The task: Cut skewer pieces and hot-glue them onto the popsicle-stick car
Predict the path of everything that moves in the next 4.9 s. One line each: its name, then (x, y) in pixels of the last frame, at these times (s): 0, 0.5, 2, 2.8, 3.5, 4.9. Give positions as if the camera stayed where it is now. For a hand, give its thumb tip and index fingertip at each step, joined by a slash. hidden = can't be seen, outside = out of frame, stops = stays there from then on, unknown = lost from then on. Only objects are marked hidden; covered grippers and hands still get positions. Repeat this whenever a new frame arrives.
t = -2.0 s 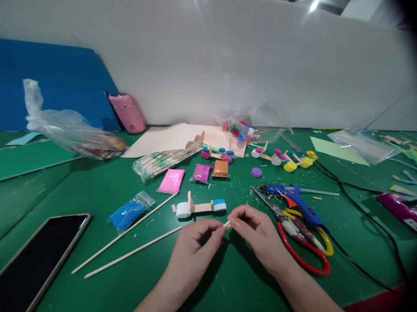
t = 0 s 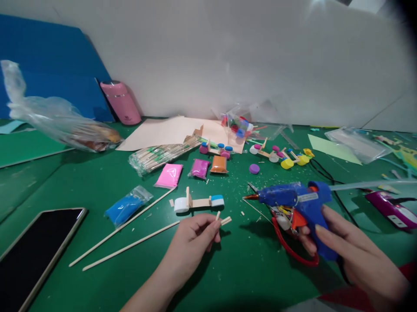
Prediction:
blue hot glue gun: (302, 202) hidden (289, 225) (287, 225) (287, 225) (295, 222)

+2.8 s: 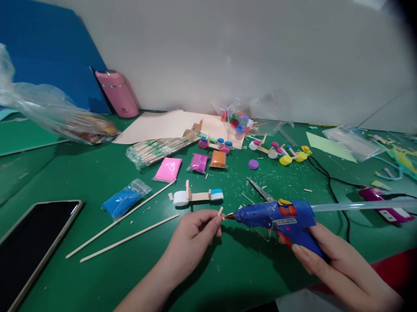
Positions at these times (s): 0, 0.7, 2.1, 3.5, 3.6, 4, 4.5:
blue hot glue gun: (286, 218) (286, 217) (294, 215) (293, 189) stops
glued bundle of skewer pieces: (224, 218) (224, 217) (228, 216) (237, 234) (238, 237) (236, 233) (232, 229)
short skewer piece: (220, 211) (220, 211) (219, 210) (229, 223) (230, 225) (235, 217) (232, 226)
left hand: (223, 217)/(224, 234) (224, 215)/(225, 234) (223, 214)/(222, 235) (235, 228)/(231, 252) (234, 231)/(231, 255) (234, 230)/(237, 241) (231, 226)/(235, 229)
right hand: (296, 254)/(285, 228) (298, 254)/(286, 228) (312, 252)/(299, 223) (256, 212)/(248, 210) (239, 221)/(230, 220) (239, 215)/(236, 223) (241, 224)/(233, 223)

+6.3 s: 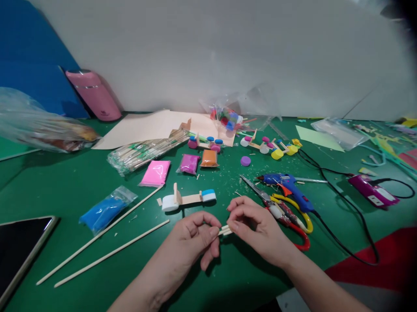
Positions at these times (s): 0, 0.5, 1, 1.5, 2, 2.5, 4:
glued bundle of skewer pieces: (225, 231) (227, 231) (221, 217) (215, 207) (216, 208) (218, 209) (215, 221)
short skewer piece: (225, 228) (227, 227) (220, 214) hidden hidden hidden hidden
left hand: (222, 225)/(222, 230) (223, 226)/(223, 231) (214, 216)/(215, 218) (211, 216)/(211, 210) (214, 216)/(213, 231) (215, 216)/(214, 232) (212, 219)/(209, 233)
right hand: (230, 224)/(230, 229) (232, 224)/(232, 230) (231, 217)/(225, 212) (210, 213)/(211, 221) (211, 222)/(211, 218) (218, 222)/(216, 223) (212, 235)/(220, 238)

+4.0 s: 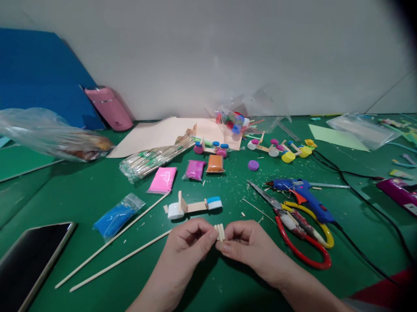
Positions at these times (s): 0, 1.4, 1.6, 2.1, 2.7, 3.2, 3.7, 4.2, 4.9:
left hand: (218, 230)/(214, 245) (221, 243)/(218, 259) (219, 240)/(216, 256) (219, 234)/(213, 254) (218, 234)/(211, 252) (217, 229)/(213, 243) (218, 229)/(214, 244) stops
right hand: (217, 250)/(226, 252) (229, 239)/(224, 218) (229, 238)/(226, 229) (228, 246)/(221, 233) (227, 250)/(220, 229) (227, 243)/(220, 231) (227, 242)/(220, 232) (227, 242)/(219, 232) (232, 247)/(227, 215)

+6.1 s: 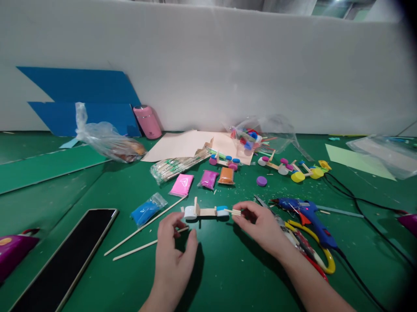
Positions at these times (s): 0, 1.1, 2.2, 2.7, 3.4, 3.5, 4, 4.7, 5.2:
blue hot glue gun: (303, 209) (303, 209) (305, 205) (260, 221) stops
glued bundle of skewer pieces: (235, 212) (230, 244) stops
left hand: (193, 230)/(188, 217) (213, 246)/(218, 241) (214, 225)/(217, 214) stops
right hand: (236, 218)/(233, 213) (235, 253)/(230, 239) (303, 227)/(297, 223) (263, 242)/(259, 231) (260, 242)/(254, 232) (260, 242)/(255, 233) (260, 243)/(255, 234) (260, 242)/(255, 235) (260, 241)/(255, 232)

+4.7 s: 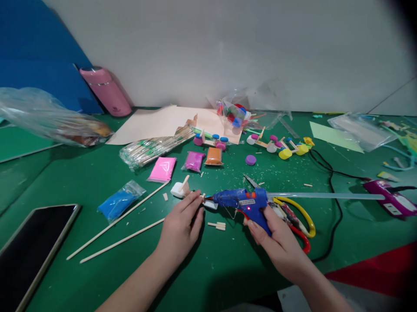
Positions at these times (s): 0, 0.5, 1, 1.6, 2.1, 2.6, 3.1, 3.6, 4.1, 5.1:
blue hot glue gun: (248, 201) (248, 201) (249, 201) (251, 200) (253, 203) (254, 205) (256, 207) (259, 208) (259, 206) hidden
right hand: (251, 222)/(245, 216) (250, 221)/(245, 212) (251, 222)/(247, 215) (252, 222)/(247, 220) (254, 224)/(251, 222) unknown

